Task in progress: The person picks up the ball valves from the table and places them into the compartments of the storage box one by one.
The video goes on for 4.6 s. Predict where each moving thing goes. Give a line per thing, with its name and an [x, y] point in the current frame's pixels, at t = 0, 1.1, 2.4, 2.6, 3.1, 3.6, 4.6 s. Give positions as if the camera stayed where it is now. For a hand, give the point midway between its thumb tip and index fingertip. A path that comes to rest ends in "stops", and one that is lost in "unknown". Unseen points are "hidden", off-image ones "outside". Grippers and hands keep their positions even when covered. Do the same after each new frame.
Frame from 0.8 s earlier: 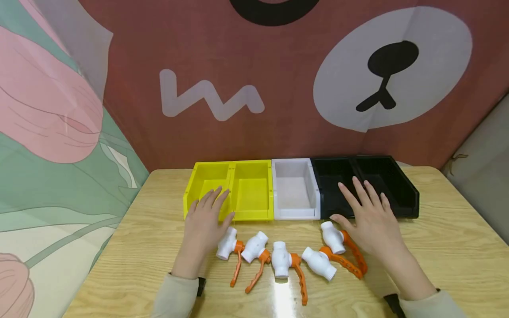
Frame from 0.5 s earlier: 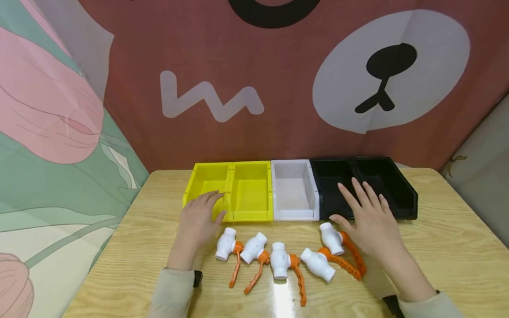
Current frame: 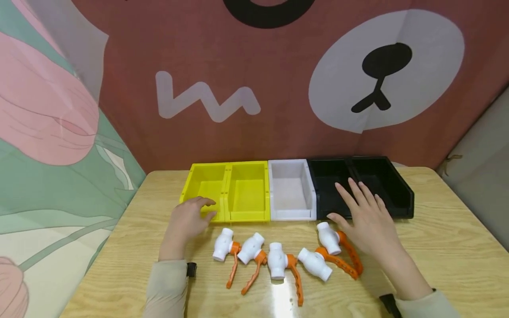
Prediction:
white ball valve with orange handle: [331, 238] [331, 238] [331, 238] [330, 239] [330, 242] [333, 239] [354, 229]
right hand: [335, 200] [330, 212] [327, 245] [325, 246] [324, 249] [327, 248] [349, 239]

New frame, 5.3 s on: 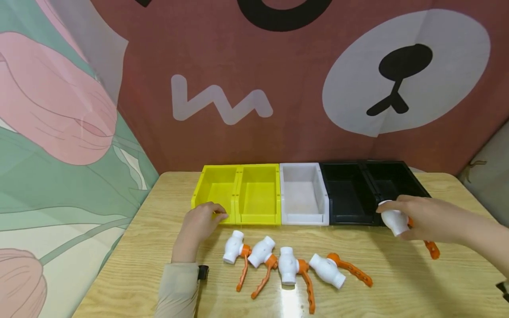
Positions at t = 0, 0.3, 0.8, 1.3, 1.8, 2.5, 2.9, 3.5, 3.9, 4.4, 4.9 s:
white ball valve with orange handle: [396, 219] [406, 211] [406, 200] [401, 192] [394, 187] [384, 187] stops
right hand: [389, 229] [398, 218] [400, 206] [395, 197] [389, 190] [386, 186] [384, 187] [384, 187] [384, 188] [384, 189] [387, 186]

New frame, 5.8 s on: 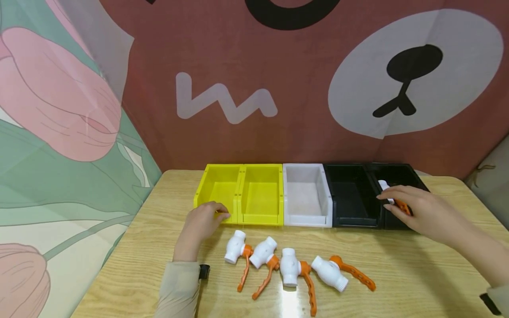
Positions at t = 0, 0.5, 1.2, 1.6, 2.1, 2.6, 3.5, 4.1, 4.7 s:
right hand: [387, 206] [371, 226] [345, 251] [338, 263] [330, 272] [325, 278] [324, 280] [324, 280] [328, 270]

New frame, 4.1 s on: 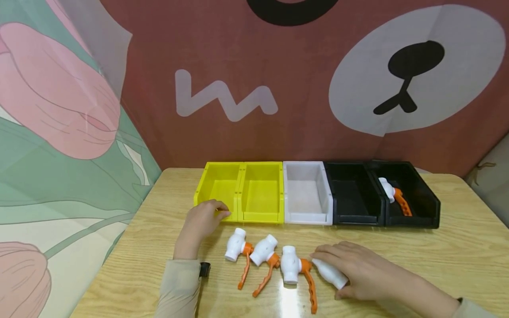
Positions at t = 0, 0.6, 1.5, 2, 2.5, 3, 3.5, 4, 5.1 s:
white ball valve with orange handle: [332, 272] [336, 263] [352, 233] [357, 218] [358, 202] [356, 192] [349, 185] [345, 183] [340, 190]
right hand: [324, 278] [328, 268] [343, 238] [348, 222] [350, 206] [349, 196] [344, 189] [339, 186] [338, 191]

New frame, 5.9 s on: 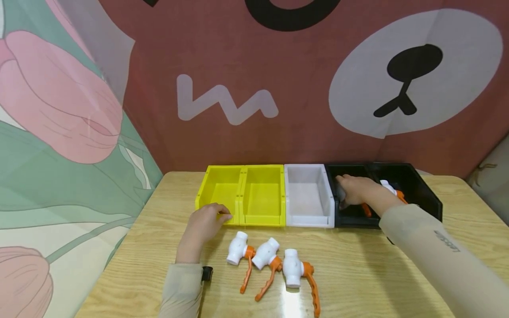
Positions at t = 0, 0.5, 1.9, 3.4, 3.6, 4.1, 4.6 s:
right hand: [340, 193] [340, 194] [342, 187] [317, 220] [315, 224] [305, 232] [295, 245]

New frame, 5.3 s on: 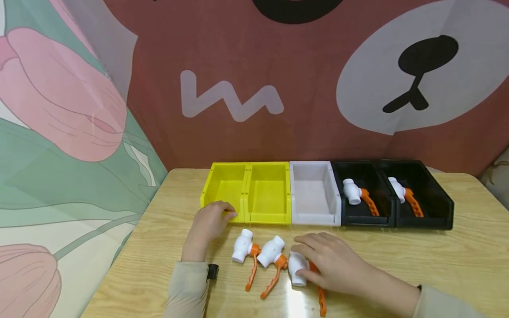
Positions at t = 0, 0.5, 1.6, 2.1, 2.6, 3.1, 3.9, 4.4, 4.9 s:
white ball valve with orange handle: [298, 267] [298, 268] [298, 267] [298, 264] [300, 258] [303, 245] [314, 222] [314, 211] [310, 199]
right hand: [295, 261] [293, 269] [292, 271] [293, 268] [297, 261] [301, 247] [314, 225] [314, 216] [310, 204]

